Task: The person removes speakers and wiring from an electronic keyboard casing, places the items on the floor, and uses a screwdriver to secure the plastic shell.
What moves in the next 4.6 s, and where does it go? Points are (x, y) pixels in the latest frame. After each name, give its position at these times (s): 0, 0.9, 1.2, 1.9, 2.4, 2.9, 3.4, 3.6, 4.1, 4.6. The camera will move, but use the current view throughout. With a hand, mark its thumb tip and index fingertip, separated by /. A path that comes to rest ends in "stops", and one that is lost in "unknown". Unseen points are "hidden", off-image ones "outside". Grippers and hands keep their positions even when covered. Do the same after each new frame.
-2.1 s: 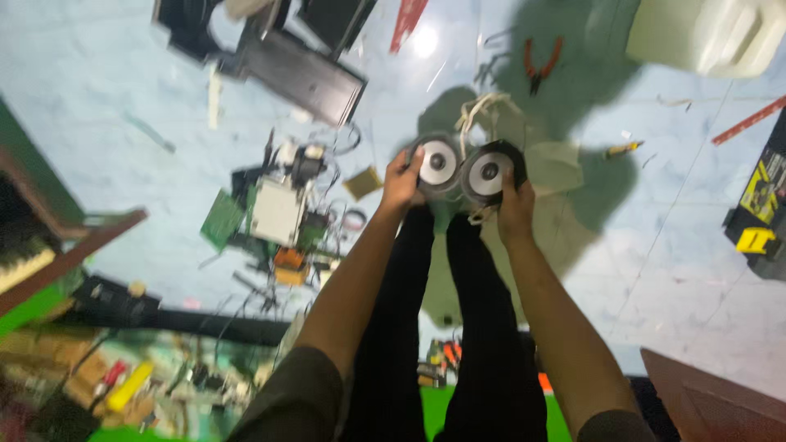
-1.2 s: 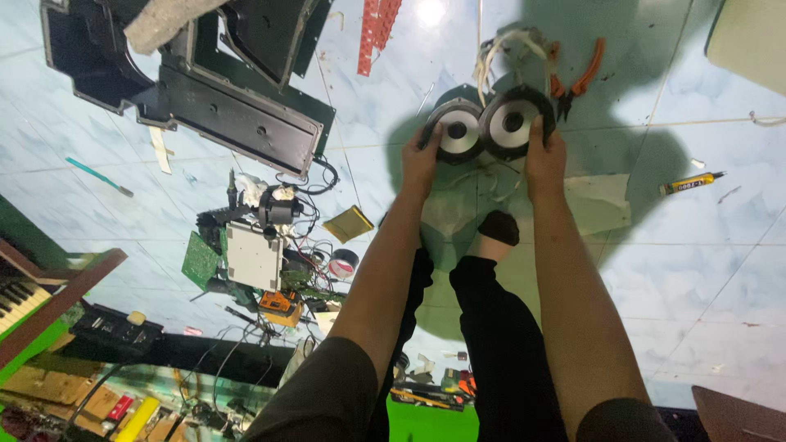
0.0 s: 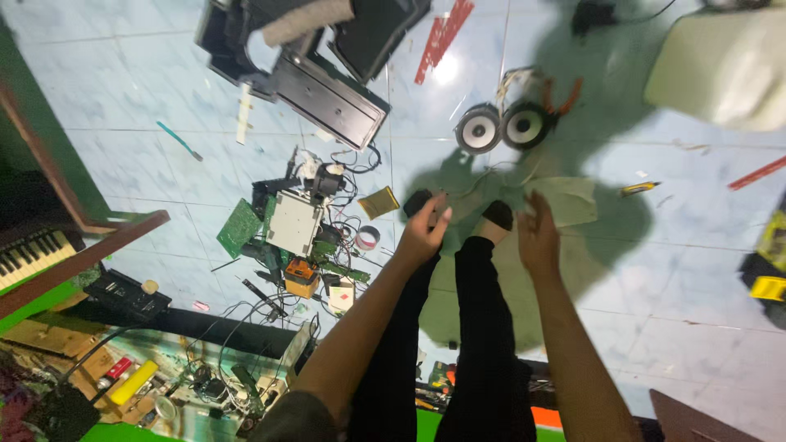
left hand: (449, 213)/(443, 194) outside outside outside outside outside outside outside outside outside
right hand: (523, 216)/(538, 195) outside outside outside outside outside unknown

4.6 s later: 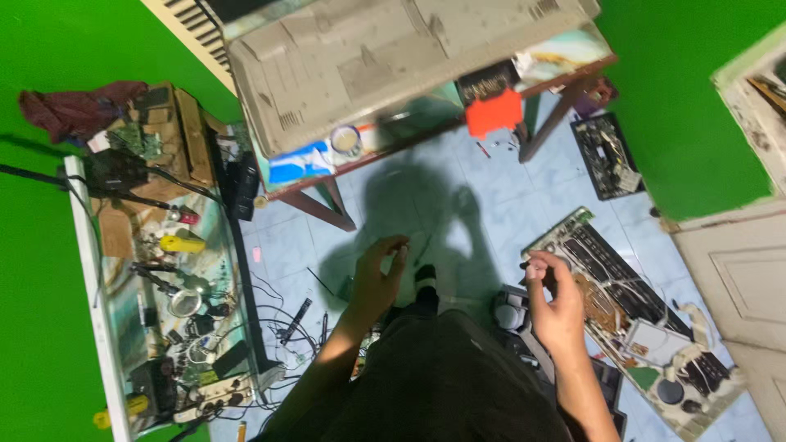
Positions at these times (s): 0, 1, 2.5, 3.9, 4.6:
left hand: (405, 249)/(405, 238) (423, 78)/(408, 54) (489, 7)/outside (470, 39)/(465, 25) (368, 89)/(360, 78)
right hand: (532, 262)/(534, 247) (533, 28)/(531, 13) (539, 21)/(541, 17) (532, 32)/(533, 17) (456, 46)/(452, 37)

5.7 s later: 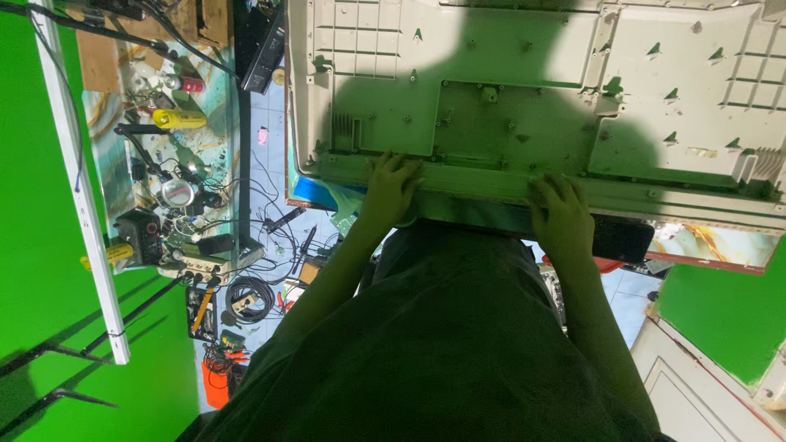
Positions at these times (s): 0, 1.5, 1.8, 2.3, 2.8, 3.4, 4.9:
left hand: (420, 180)/(420, 161) (420, 181)/(419, 162) (437, 179)/(434, 157) (473, 228)/(473, 221) (466, 361)/(457, 352) (419, 426)/(401, 420) (419, 277)/(412, 272)
right hand: (531, 202)/(537, 183) (529, 200)/(538, 180) (551, 206)/(558, 192) (593, 257)/(597, 250) (603, 325)/(604, 317) (490, 359)/(482, 356) (430, 247)/(431, 241)

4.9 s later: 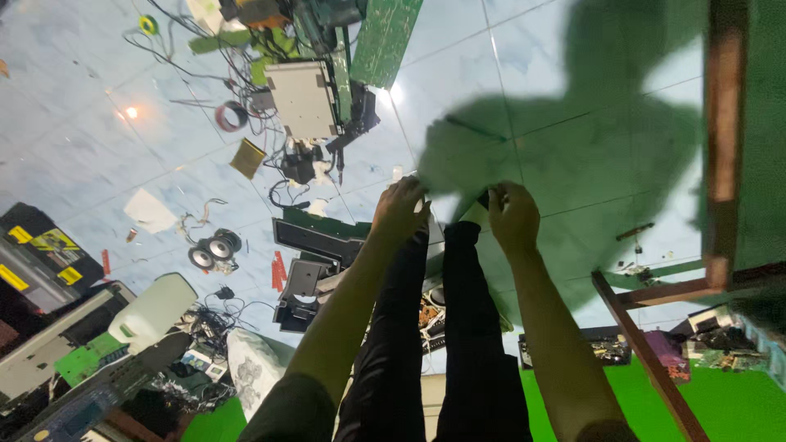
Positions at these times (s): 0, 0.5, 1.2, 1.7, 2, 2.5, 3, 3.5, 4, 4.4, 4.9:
teal toothbrush: (476, 129) (476, 129) (460, 161) (454, 282) (448, 425) outside hidden hidden hidden hidden hidden
left hand: (427, 205)/(426, 189) (441, 152)/(438, 153) (442, 141)/(439, 121) (400, 332)/(404, 323) (413, 407)/(414, 372) unknown
right hand: (489, 192)/(496, 187) (487, 143)/(495, 125) (472, 173)/(474, 171) (448, 374)/(443, 360) (492, 435)/(485, 416) outside unknown

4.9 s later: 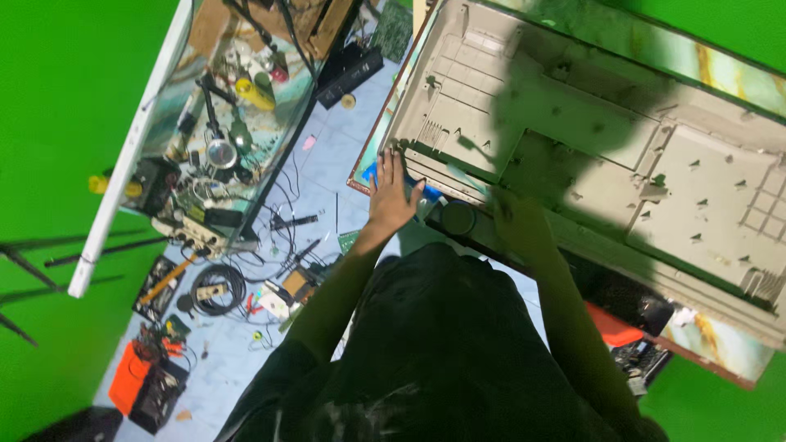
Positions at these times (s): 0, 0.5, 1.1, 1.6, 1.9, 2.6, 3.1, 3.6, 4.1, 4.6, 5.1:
teal toothbrush: (473, 183) (471, 115) (439, 125) (441, 113) (434, 109) (403, 142) (431, 142) (444, 113) (433, 123) (429, 117) (424, 137)
left hand: (424, 184)/(397, 152) (427, 179)/(398, 149) (414, 171)/(387, 146) (392, 172)/(383, 162) (391, 171)/(380, 158) (376, 152)/(377, 150) (379, 152)/(382, 144) (381, 154)/(390, 128) stops
right hand: (493, 202)/(492, 189) (489, 141)/(482, 121) (464, 142)/(460, 136) (452, 126)/(460, 132) (448, 119)/(455, 120) (417, 162)/(424, 153) (448, 156)/(452, 164) (459, 141)/(459, 122) (443, 148)/(454, 159) (431, 140)/(433, 153) (423, 149)/(429, 161)

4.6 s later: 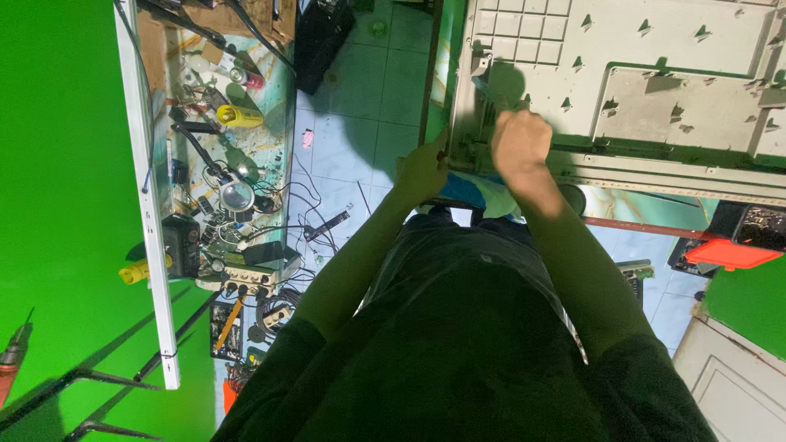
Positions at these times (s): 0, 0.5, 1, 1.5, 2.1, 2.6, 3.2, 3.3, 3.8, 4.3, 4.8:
teal toothbrush: (491, 98) (493, 125) (498, 114) (487, 129) (481, 113) (484, 100) (498, 141) (508, 141) (549, 141) (614, 155) (697, 175)
left hand: (445, 162)/(448, 122) (447, 164)/(446, 126) (447, 165)/(445, 125) (447, 161)/(444, 129) (449, 147)/(445, 113) (450, 146)/(445, 116) (451, 148)/(447, 108) (451, 151)/(447, 110) (486, 147)/(479, 102) (522, 172)/(524, 132) (605, 188)/(606, 156)
right hand: (503, 126)/(507, 138) (498, 141)/(506, 151) (505, 132)/(509, 147) (490, 144)/(498, 135) (494, 132)/(492, 124) (506, 138)/(495, 109) (513, 146)/(512, 136) (518, 137)/(524, 145) (573, 176)/(574, 149) (645, 175)/(643, 160) (714, 201)/(715, 183)

